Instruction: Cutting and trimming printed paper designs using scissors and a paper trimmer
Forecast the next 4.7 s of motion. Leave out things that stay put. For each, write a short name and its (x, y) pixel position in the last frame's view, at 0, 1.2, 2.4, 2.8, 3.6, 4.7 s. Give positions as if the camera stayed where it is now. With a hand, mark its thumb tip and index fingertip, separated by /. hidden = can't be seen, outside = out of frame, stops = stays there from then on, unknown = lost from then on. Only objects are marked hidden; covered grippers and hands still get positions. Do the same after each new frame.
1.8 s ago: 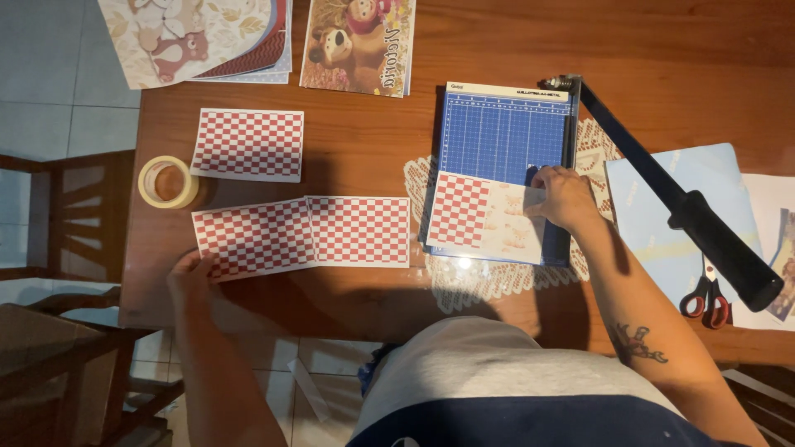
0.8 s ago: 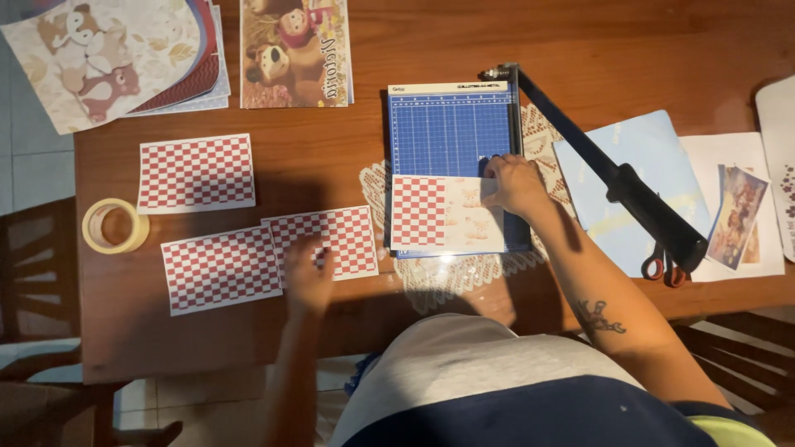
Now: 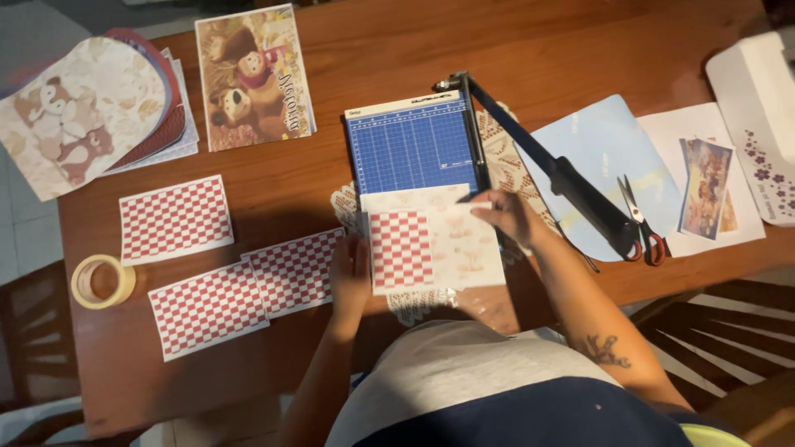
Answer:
printed paper with small red checkered panel: (420, 248) (468, 210) (466, 168) stops
left hand: (369, 241)/(367, 248) (447, 209)/(439, 213) (468, 190)/(464, 154) stops
right hand: (471, 213)/(469, 206) (536, 220)/(544, 214) (518, 179)/(525, 197) (515, 178)/(523, 196) stops

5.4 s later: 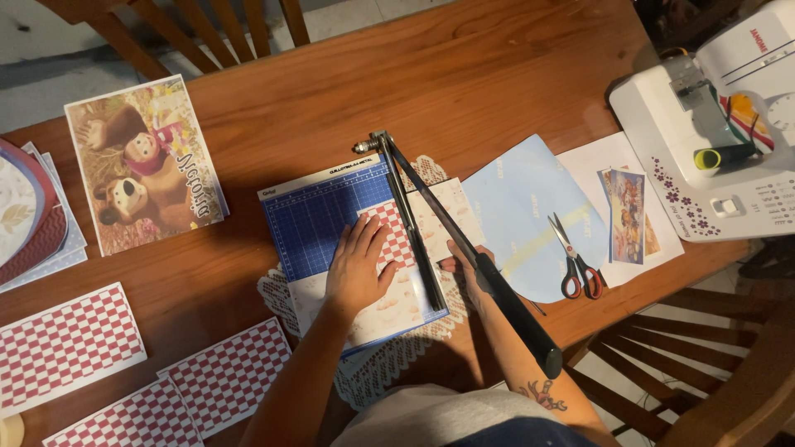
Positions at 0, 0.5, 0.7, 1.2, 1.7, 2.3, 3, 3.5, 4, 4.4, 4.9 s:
small cream patterned paper piece: hidden hidden hidden hidden hidden (450, 221) (449, 215) (442, 141) (453, 183) stops
large cream patterned paper sheet: (366, 309) (366, 309) (366, 309) (366, 309) (366, 309) (366, 309) (366, 309) (366, 309) (362, 315) (377, 342) (498, 170)
paper trimmer blade arm with black handle: (472, 256) (472, 256) (472, 256) (472, 256) (468, 271) (430, 257) (467, 269) stops
left hand: (396, 263)/(387, 228) (396, 263)/(388, 228) (396, 262)/(389, 228) (396, 262)/(389, 228) (394, 266)/(388, 231) (398, 267)/(392, 232) (397, 267)/(391, 232) (397, 269)/(389, 233) (351, 275)/(346, 245) (369, 351)/(359, 316) (352, 353)/(334, 320)
right hand: (447, 238)/(448, 258) (445, 239)/(453, 257) (445, 239)/(456, 255) (443, 241)/(445, 259) (487, 356)/(500, 286) (465, 365)/(472, 336) (446, 245)/(475, 235) (468, 153)/(478, 159) (451, 298)/(454, 303) (425, 337)/(435, 341) (536, 191)/(542, 203)

